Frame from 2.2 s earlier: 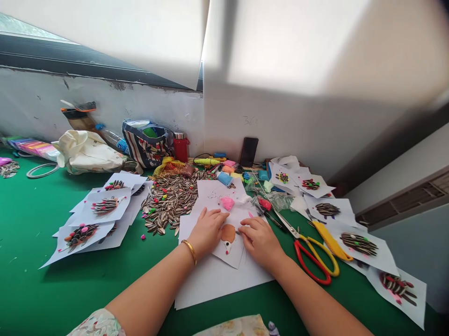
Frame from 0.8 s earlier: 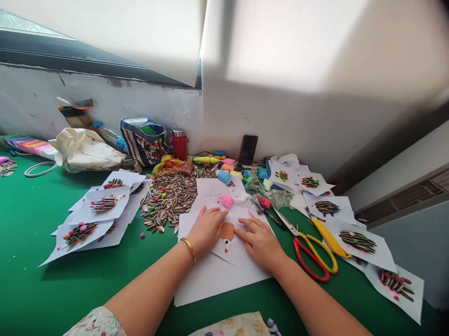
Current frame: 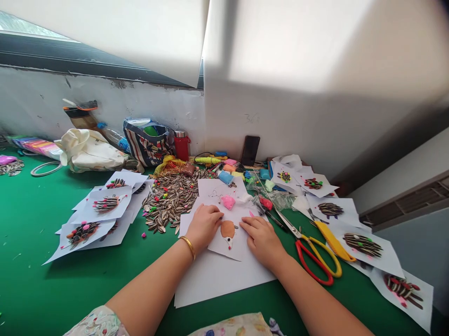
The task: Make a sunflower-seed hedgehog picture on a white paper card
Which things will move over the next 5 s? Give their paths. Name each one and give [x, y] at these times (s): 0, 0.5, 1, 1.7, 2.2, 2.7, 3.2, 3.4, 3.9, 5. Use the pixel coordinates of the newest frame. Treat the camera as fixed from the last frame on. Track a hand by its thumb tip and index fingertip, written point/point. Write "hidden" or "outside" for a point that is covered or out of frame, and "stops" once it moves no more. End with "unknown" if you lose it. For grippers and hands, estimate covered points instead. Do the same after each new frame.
left hand: [220, 220]/[225, 217] [223, 220]/[226, 221] [241, 231]/[237, 230] [238, 228]/[237, 230] [221, 220]/[228, 218] [221, 220]/[227, 216] [221, 219]/[227, 216] [220, 219]/[227, 216] [220, 219]/[227, 216] [232, 257]/[237, 215]
right hand: [252, 234]/[239, 224] [247, 233]/[236, 221] [236, 235]/[239, 233] [242, 232]/[238, 232] [239, 233]/[237, 234] [240, 235]/[235, 232] [240, 239]/[233, 234] [243, 237]/[235, 230] [244, 241]/[235, 235] [245, 233]/[238, 226]

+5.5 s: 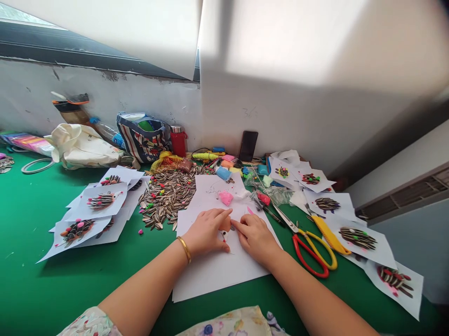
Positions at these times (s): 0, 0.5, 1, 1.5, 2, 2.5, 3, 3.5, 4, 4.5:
pink clay sculpting tool: [250, 211] [250, 211] [250, 211] [250, 211] [250, 211] [250, 211] [250, 211] [251, 213] [252, 213] [247, 235]
right hand: [240, 230]/[230, 222] [241, 236]/[231, 231] [242, 235]/[231, 224] [240, 237]/[230, 230] [238, 235]/[231, 220] [239, 234]/[231, 221] [239, 238]/[230, 228] [255, 215]/[256, 214] [259, 215]/[256, 215] [247, 233]/[250, 231]

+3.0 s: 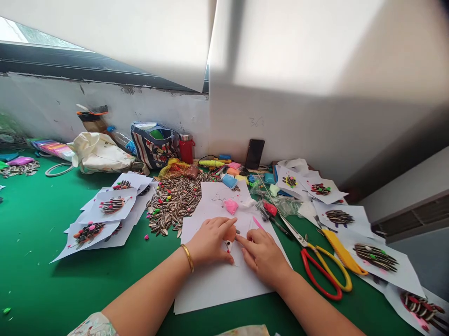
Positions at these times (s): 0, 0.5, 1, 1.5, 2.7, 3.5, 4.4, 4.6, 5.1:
pink clay sculpting tool: [256, 222] [257, 223] [258, 223] [253, 246] [245, 238] [244, 238] [245, 234] [245, 231] [245, 230]
right hand: [244, 248]/[235, 238] [261, 225]/[262, 224] [265, 225]/[262, 225] [253, 244]/[255, 242] [248, 237]/[246, 239] [248, 238]/[246, 240] [250, 234]/[247, 236] [250, 231]/[247, 233] [248, 230]/[246, 233]

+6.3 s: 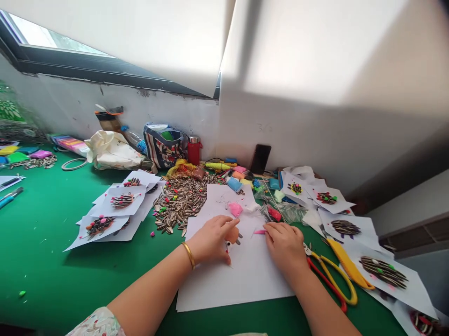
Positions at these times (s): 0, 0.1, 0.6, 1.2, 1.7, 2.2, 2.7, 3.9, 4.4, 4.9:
pink clay sculpting tool: [261, 232] [259, 233] [270, 236] [283, 240] stops
left hand: [231, 265]/[241, 221] [231, 263]/[239, 220] [229, 236]/[231, 219] [193, 204]/[183, 198] [188, 188]/[187, 186] [188, 196]/[189, 188] [186, 184]/[183, 183] [175, 169]/[178, 171] [171, 174]/[171, 173] [170, 177]/[173, 170]
right hand: [270, 231]/[263, 227] [265, 233]/[259, 229] [258, 240]/[249, 232] stops

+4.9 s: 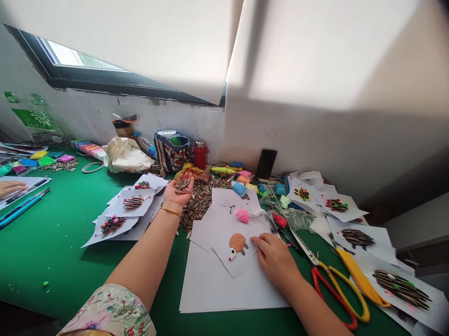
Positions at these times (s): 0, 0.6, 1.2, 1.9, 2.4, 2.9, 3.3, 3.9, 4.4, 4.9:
handful of sunflower seeds: [182, 186] [193, 197] [200, 203] [195, 203] hidden hidden hidden hidden hidden hidden
handful of sunflower seeds: hidden hidden hidden hidden hidden hidden [188, 183] [186, 191] [184, 192] [202, 196]
left hand: [177, 181]/[180, 174] [188, 192]/[191, 186] [201, 199]/[205, 193] [189, 197]/[193, 191] [190, 178]/[195, 182] [207, 189]/[205, 190] [191, 173]/[192, 176] [188, 183]/[188, 184] [188, 183]/[186, 185] [206, 184]/[205, 187]
right hand: [262, 247]/[252, 240] [254, 249]/[244, 239] [199, 217]/[196, 217] [215, 203]/[211, 197] [231, 225]/[225, 217] [260, 232]/[253, 225] [258, 239]/[251, 237] [256, 241]/[250, 239] [256, 241]/[251, 238] [216, 230]/[216, 217]

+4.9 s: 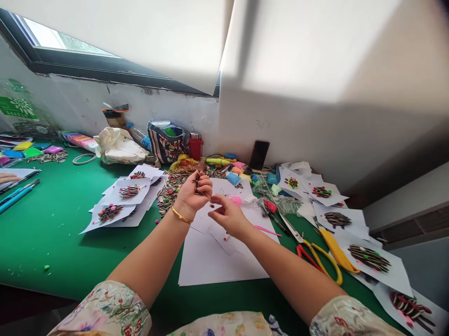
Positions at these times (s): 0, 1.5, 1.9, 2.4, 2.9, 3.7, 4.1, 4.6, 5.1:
handful of sunflower seeds: [197, 183] [211, 214] [202, 205] [201, 203] [197, 202] [211, 220] hidden hidden hidden
single sunflower seed: hidden hidden hidden hidden hidden [223, 209] [227, 209] [246, 212] [247, 213]
left hand: [201, 172]/[200, 174] [219, 201]/[217, 209] [208, 195]/[206, 202] [205, 193]/[206, 198] [201, 190]/[202, 194] [224, 210]/[219, 216] [191, 185]/[192, 195] [182, 182]/[186, 176] [197, 184]/[196, 185]
right hand: [210, 213]/[210, 202] [222, 199]/[222, 204] [223, 195]/[221, 195] [218, 207]/[218, 210] [277, 216]/[274, 211] [226, 209]/[223, 209] [229, 208]/[228, 211] [249, 210]/[247, 213] [249, 211]/[247, 214]

